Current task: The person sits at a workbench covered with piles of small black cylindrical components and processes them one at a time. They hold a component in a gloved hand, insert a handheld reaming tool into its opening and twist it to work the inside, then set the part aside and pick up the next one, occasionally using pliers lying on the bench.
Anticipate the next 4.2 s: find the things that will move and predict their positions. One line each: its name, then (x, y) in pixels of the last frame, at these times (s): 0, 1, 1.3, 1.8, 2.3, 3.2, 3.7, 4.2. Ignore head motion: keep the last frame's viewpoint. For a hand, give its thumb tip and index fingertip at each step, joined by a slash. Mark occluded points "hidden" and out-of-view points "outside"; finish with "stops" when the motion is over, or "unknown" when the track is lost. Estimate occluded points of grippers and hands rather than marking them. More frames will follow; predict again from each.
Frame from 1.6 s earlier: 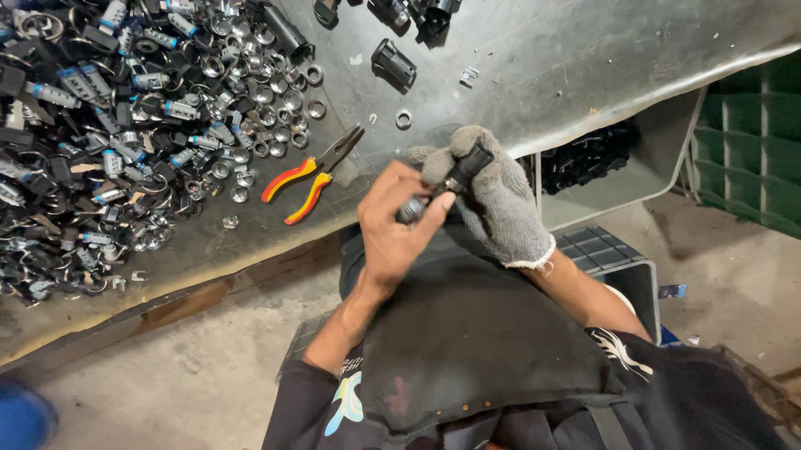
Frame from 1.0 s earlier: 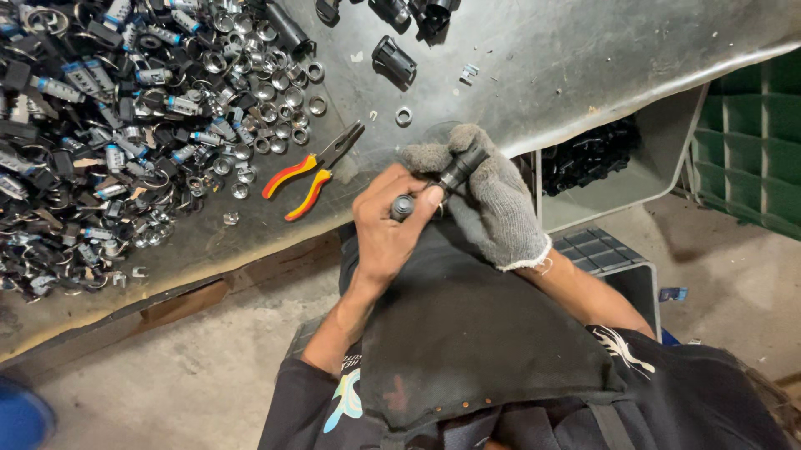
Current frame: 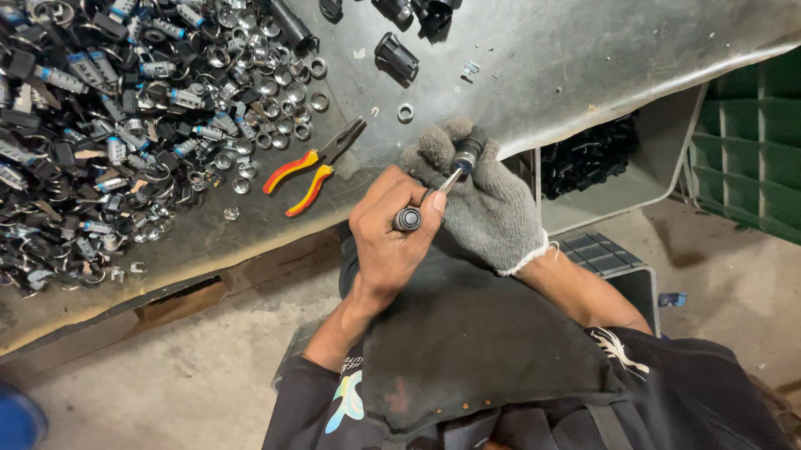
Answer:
gray-handled reaming tool: (407, 220) (411, 231) (407, 227) (406, 235) (411, 219) (395, 240) (399, 268) (382, 242)
black lock cylinder: (467, 155) (486, 168) (481, 170) (479, 175) (469, 175) (461, 243) (473, 233) (557, 121)
key with black head: (446, 188) (452, 200) (448, 201) (447, 204) (441, 199) (438, 224) (436, 237) (430, 219)
left hand: (442, 193)/(426, 206) (448, 203)/(442, 212) (445, 204)/(438, 214) (439, 201)/(434, 211) (458, 208)/(453, 202) (441, 234)/(438, 220) (447, 245)/(426, 229) (421, 223)/(426, 239)
right hand: (496, 146)/(457, 128) (495, 168)/(472, 151) (488, 175)/(473, 154) (487, 172)/(465, 155) (478, 188)/(458, 164) (438, 248)/(438, 225) (448, 245)/(457, 225) (580, 126)/(536, 115)

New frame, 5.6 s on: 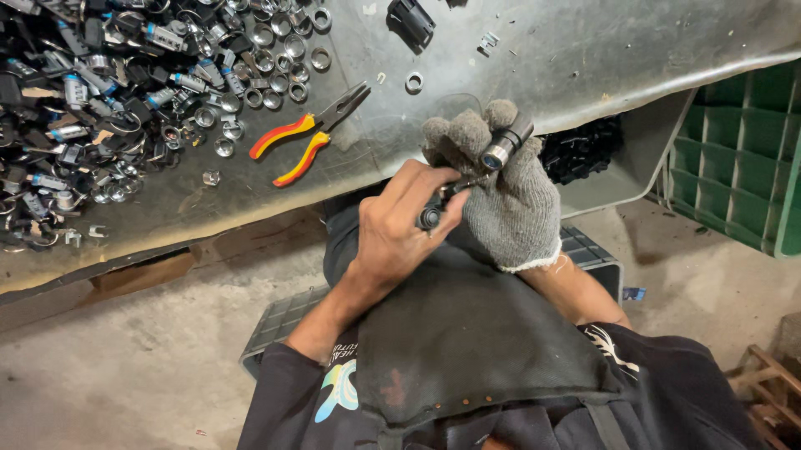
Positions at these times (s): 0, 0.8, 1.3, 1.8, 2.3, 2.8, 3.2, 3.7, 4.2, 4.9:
gray-handled reaming tool: (429, 216) (408, 243) (395, 239) (392, 236) (279, 246) (313, 254) (335, 259) (360, 225) (383, 235) (397, 223)
black lock cylinder: (506, 145) (473, 191) (456, 221) (447, 226) (291, 209) hidden hidden hidden hidden hidden
key with black head: (461, 185) (448, 221) (434, 237) hidden hidden hidden hidden hidden hidden hidden
black plastic lock housing: (411, 21) (411, 21) (411, 21) (411, 21) (411, 21) (411, 21) (411, 21) (420, 68) (452, 140) (578, 187)
left hand: (464, 196)/(452, 178) (447, 233)/(439, 225) (442, 240)/(441, 231) (438, 238)/(435, 226) (290, 222)/(276, 216) unknown
right hand: (530, 142)/(496, 111) (483, 200)/(460, 171) (453, 231)/(446, 200) (459, 233)/(442, 198) (390, 204)/(378, 159) (399, 90)/(380, 52) (467, 10)/outside (431, 91)/(452, 29) (463, 138)/(479, 92) (559, 176)/(584, 159)

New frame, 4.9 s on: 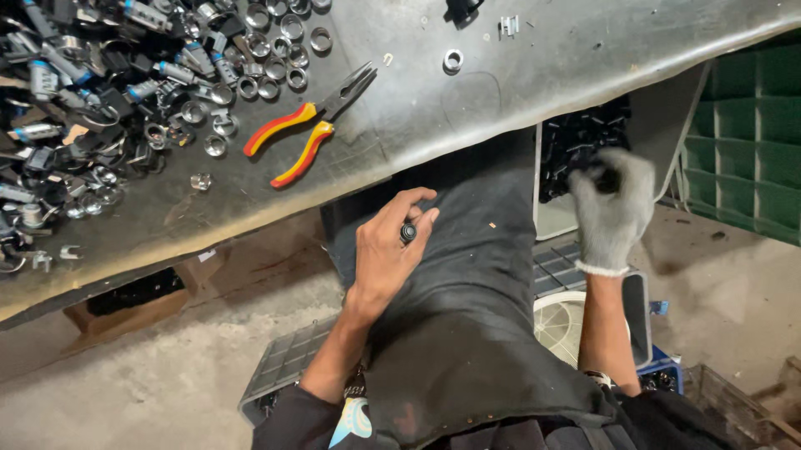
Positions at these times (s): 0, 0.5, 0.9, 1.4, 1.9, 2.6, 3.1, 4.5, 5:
gray-handled reaming tool: (408, 233) (412, 234) (407, 225) (412, 225) (409, 226) (333, 264) (366, 245) outside (347, 228)
black lock cylinder: outside outside outside outside (334, 38) (397, 166) (413, 199) outside outside
keys with black heads: hidden hidden hidden hidden hidden (359, 178) (387, 219) hidden outside
chrome metal ring: (453, 60) (453, 60) (425, 64) (376, 72) (321, 80) stops
small metal clip: (508, 25) (472, 49) (448, 65) hidden hidden hidden hidden hidden hidden
left hand: (436, 210)/(430, 190) (434, 214)/(430, 207) (426, 210)/(421, 204) (427, 209)/(423, 205) (424, 211)/(418, 205) (371, 213)/(341, 188) (406, 216)/(394, 199) outside (370, 231)/(374, 225)
right hand: (577, 175)/(603, 154) (454, 81)/(512, 17) (434, 85)/(453, 39) (308, 41)/(311, 3) unknown

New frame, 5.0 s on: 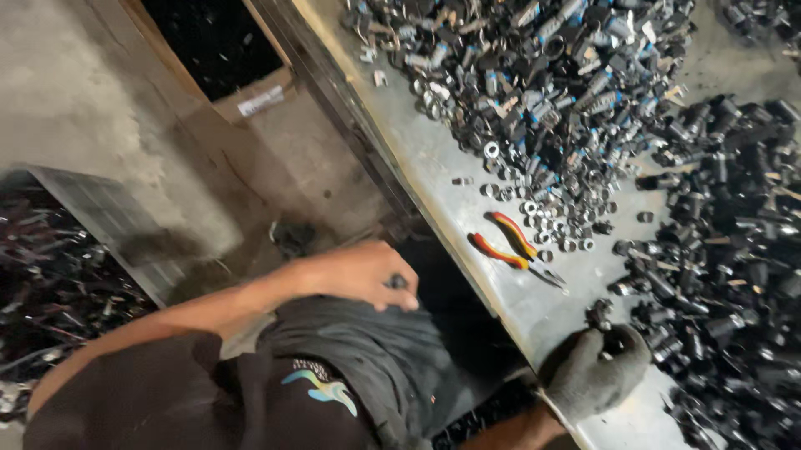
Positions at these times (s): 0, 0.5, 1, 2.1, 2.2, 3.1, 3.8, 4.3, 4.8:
gray-handled reaming tool: (398, 283) (446, 323) (444, 336) (394, 341) (400, 329) (443, 336) (429, 358) (515, 306) (462, 313)
black lock cylinder: (612, 340) (651, 388) (520, 383) (482, 369) (476, 369) (451, 384) (499, 414) (521, 400) (481, 372)
keys with black heads: (599, 312) hidden hidden (431, 349) (430, 350) (424, 368) (460, 380) (577, 289) (577, 289)
left hand: (411, 305)/(405, 303) (462, 345)/(455, 345) (470, 362)/(485, 339) (420, 355)/(411, 341) (422, 359)/(419, 347) (446, 275)/(427, 295) (458, 392)/(452, 374) (556, 337)/(561, 304) (455, 297)/(451, 296)
right hand: (595, 336)/(618, 339) (614, 345)/(646, 353) (496, 365)/(528, 358) (452, 364)/(460, 349) (482, 386)/(471, 352) (433, 386)/(445, 360) (501, 426)/(496, 395) (517, 421)/(523, 390) (476, 382)/(478, 373)

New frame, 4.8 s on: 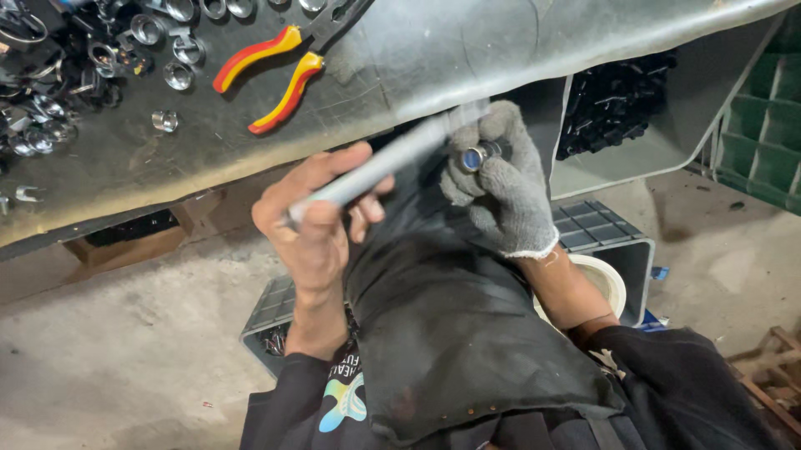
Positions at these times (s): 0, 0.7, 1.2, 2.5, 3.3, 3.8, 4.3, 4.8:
gray-handled reaming tool: (373, 170) (437, 192) (457, 202) (368, 64) (370, 52) (383, 48) (411, 64) (421, 51)
black lock cylinder: (478, 156) (502, 144) (507, 156) outside outside outside outside outside
left hand: (322, 206)/(358, 157) (422, 219)/(421, 178) (443, 233)/(444, 193) (395, 52)/outside (393, 39)/outside (397, 45)/outside (433, 47)/(426, 10) (440, 42)/(430, 23)
right hand: (487, 167)/(495, 135) (503, 165)/(492, 125) (494, 173)/(515, 134) outside outside outside outside outside

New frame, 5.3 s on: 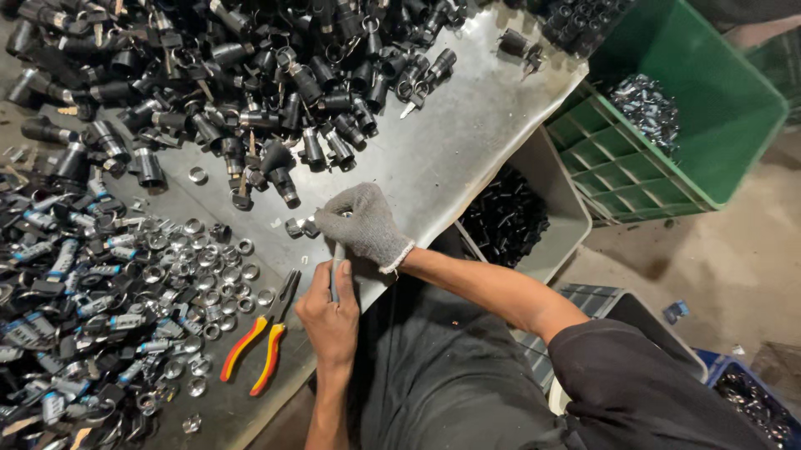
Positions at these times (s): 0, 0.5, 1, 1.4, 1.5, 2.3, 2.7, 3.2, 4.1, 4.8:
gray-handled reaming tool: (337, 275) (327, 263) (351, 270) (355, 271) (348, 267) (302, 295) (311, 295) (311, 280) (312, 285) (342, 273)
black lock cylinder: (347, 215) (339, 207) (374, 215) (375, 218) (370, 219) (318, 238) (326, 235) (323, 233) (321, 240) (354, 229)
left hand: (343, 261)/(338, 265) (336, 257)/(338, 263) (361, 260)/(347, 251) (358, 273)/(346, 258) (351, 273)/(340, 260) (312, 283)/(299, 267) (321, 283)/(307, 270) (319, 282)/(334, 292) (319, 282)/(313, 281) (350, 273)/(340, 279)
right hand: (314, 214)/(323, 227) (304, 206)/(310, 224) (330, 212)/(350, 228) (334, 211)/(355, 228) (330, 211)/(350, 229) (289, 237)/(300, 238) (291, 236)/(298, 236) (288, 233)/(298, 235) (290, 242)/(301, 242) (319, 215)/(329, 245)

